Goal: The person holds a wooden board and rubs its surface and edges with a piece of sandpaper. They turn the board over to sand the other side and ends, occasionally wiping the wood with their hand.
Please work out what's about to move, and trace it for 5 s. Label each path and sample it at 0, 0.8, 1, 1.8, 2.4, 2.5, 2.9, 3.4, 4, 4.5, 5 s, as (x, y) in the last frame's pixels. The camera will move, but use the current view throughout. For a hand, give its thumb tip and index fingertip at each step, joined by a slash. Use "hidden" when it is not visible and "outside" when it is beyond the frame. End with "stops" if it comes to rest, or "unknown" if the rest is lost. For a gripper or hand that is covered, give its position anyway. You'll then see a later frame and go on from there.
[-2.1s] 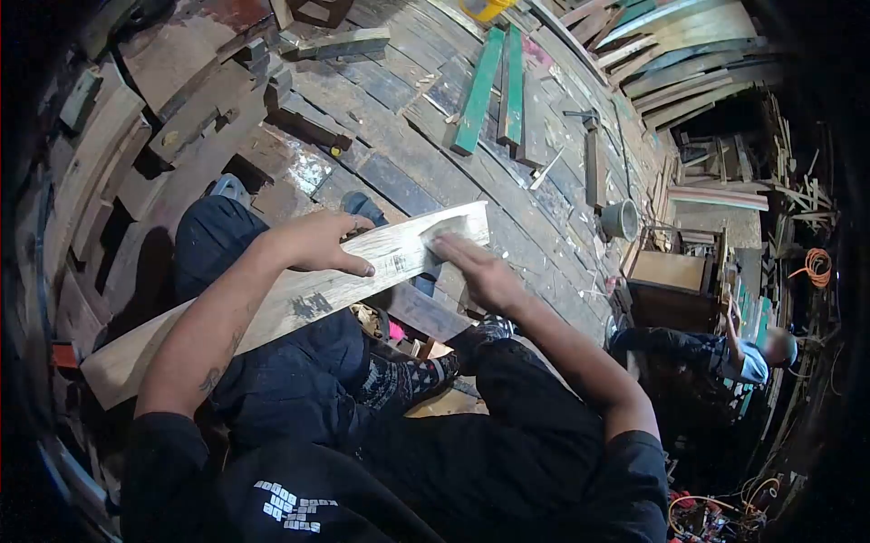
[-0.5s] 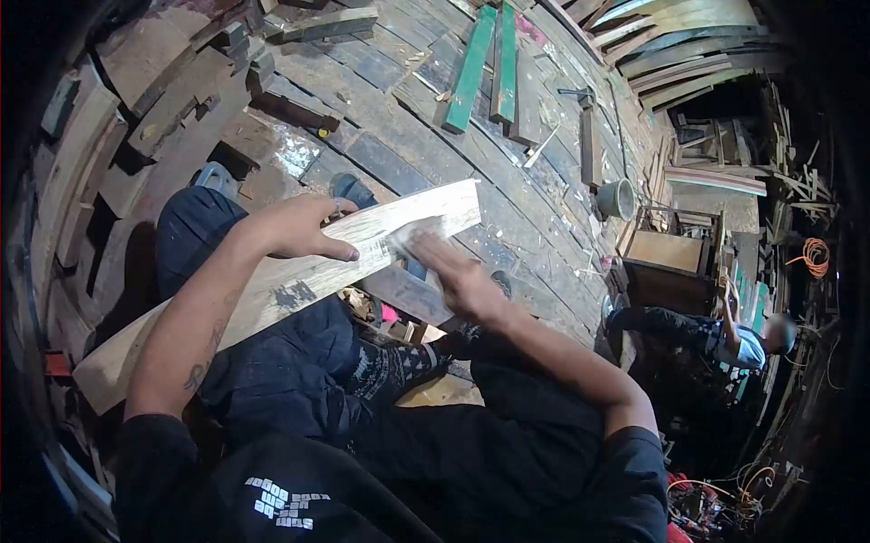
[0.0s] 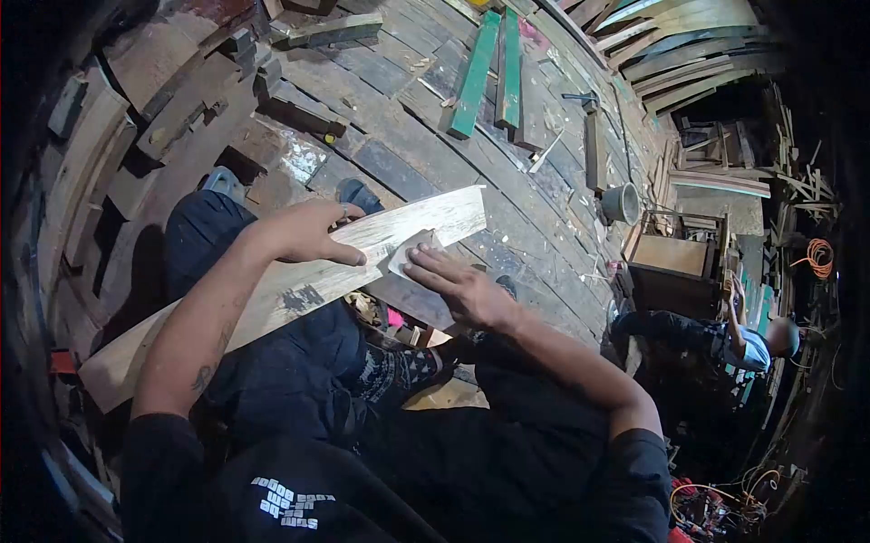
piece of sandpaper: (409, 255) (444, 219) (409, 228) (392, 199) (435, 201) (486, 198) (420, 232) (448, 210) (477, 196) (462, 204) (452, 225)
right hand: (450, 291)/(410, 264) (458, 254)/(436, 220) (450, 248)/(410, 222) (433, 236)/(398, 203) (466, 231)/(433, 202) (494, 223)/(473, 198) (455, 255)/(420, 233) (462, 243)/(436, 212) (484, 230)/(462, 192) (473, 242)/(454, 208) (463, 260)/(444, 230)

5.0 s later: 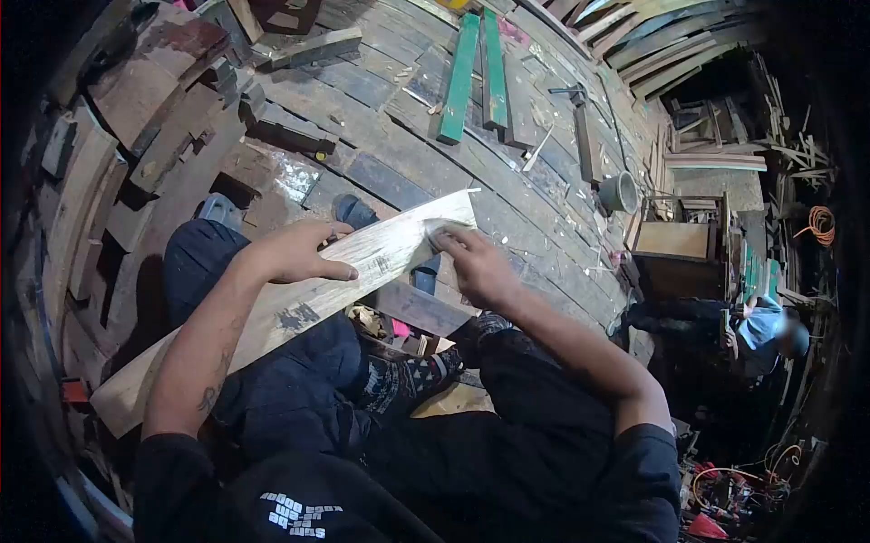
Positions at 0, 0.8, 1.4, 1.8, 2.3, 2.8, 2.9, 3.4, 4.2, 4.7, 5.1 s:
piece of sandpaper: (442, 232) (457, 228) (449, 226) (461, 213) (453, 222) (423, 242) (388, 268) (404, 263) (427, 248) (406, 263) (440, 241)
right hand: (456, 266)/(434, 238) (476, 265)/(453, 235) (464, 262)/(445, 234) (472, 245)/(453, 220) (465, 254)/(444, 230) (448, 271)/(419, 243) (428, 289)/(389, 267) (440, 288)/(410, 260) (445, 283)/(420, 250) (436, 288)/(410, 255) (448, 276)/(428, 242)

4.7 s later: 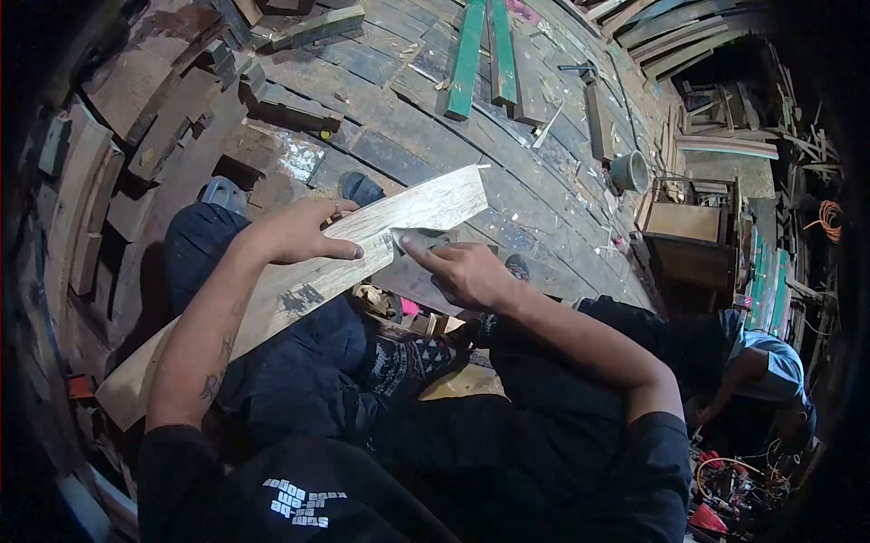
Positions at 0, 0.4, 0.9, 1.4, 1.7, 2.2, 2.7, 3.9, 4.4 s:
piece of sandpaper: (413, 240) (448, 218) (413, 231) (397, 236) (478, 184) (468, 185) (446, 206) (490, 202) (442, 176)
right hand: (445, 266)/(417, 232) (457, 254)/(437, 219) (439, 267)/(408, 229) (430, 259)/(397, 224) (473, 218)/(458, 178) (462, 220)/(456, 178) (453, 246)/(440, 205) (496, 229)/(487, 204) (460, 212)/(430, 178)

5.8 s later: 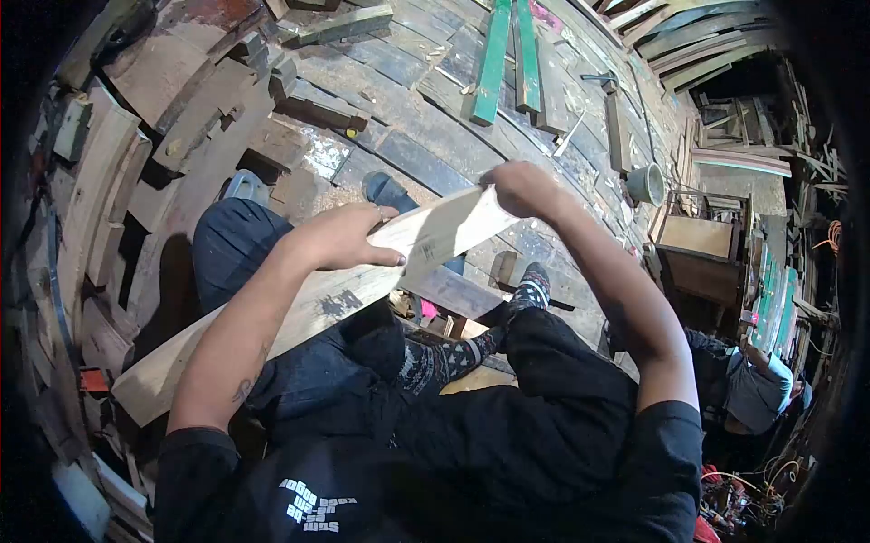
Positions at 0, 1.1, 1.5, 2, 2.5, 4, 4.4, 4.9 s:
piece of sandpaper: (487, 183) (435, 196) (497, 171) (463, 184) (425, 197) (440, 190) (429, 195) (413, 201)
left hand: (397, 261)/(390, 216) (395, 262)/(389, 222) (395, 260)/(388, 220) (393, 262)/(386, 222) (396, 265)/(382, 231) (398, 264)/(389, 193) stops
right hand: (496, 192)/(476, 187) (473, 189)/(447, 187) (504, 171)/(487, 164) (486, 199)/(463, 196) (461, 210)/(435, 206) (476, 200)/(442, 165) (468, 204)/(431, 174) (454, 208)/(418, 178)

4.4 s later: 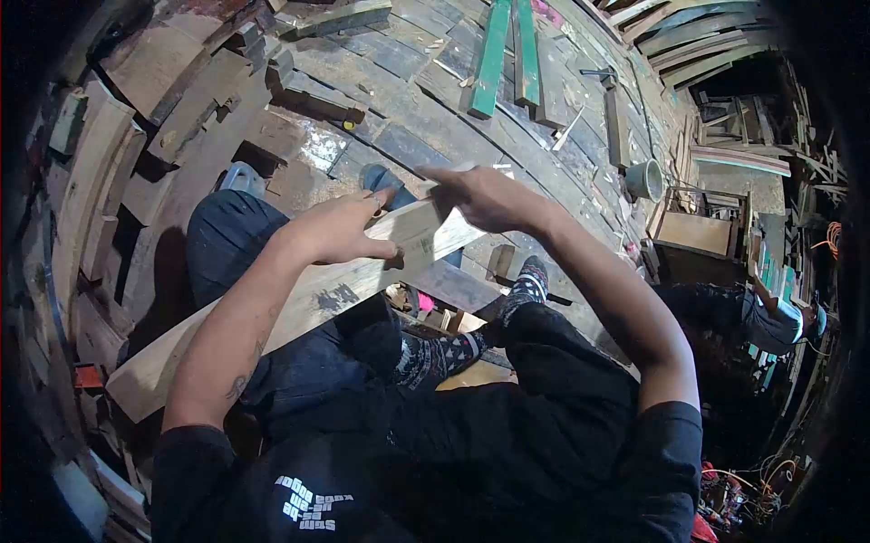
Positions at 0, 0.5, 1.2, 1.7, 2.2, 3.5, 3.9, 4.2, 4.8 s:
piece of sandpaper: (427, 186) (411, 191) (475, 171) (486, 171) (490, 170) (435, 182) (413, 189) (482, 173) (406, 196)
right hand: (467, 195)/(429, 164) (452, 199)/(416, 168) (481, 184)/(455, 150) (487, 182)/(467, 154) (491, 182)/(466, 151) (465, 193)/(435, 156) (447, 199)/(406, 159) (486, 188)/(460, 161) (448, 207)/(408, 172)

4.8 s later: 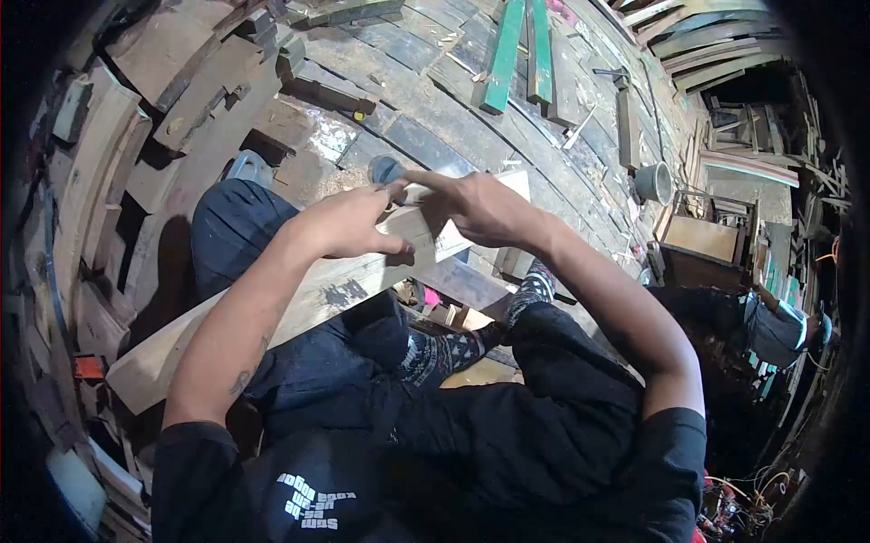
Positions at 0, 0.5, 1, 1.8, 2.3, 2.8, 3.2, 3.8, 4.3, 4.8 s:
piece of sandpaper: (419, 191) (412, 196) (415, 191) (511, 166) (498, 170) (479, 174) (508, 165) (443, 185) (587, 164) (523, 185)
left hand: (405, 253)/(398, 187) (403, 252)/(398, 179) (402, 253)/(398, 178) (406, 251)/(401, 174) (404, 252)/(402, 173) (405, 252)/(401, 171) (403, 250)/(399, 172) (407, 253)/(394, 178) (407, 241)/(421, 191) (407, 243)/(421, 194)
right hand: (461, 203)/(422, 167) (454, 202)/(420, 173) (454, 204)/(420, 169) (512, 183)/(484, 152) (500, 184)/(465, 151) (495, 191)/(455, 158) (521, 186)/(490, 154) (492, 197)/(457, 151) (588, 194)/(571, 160) (542, 191)/(515, 162)

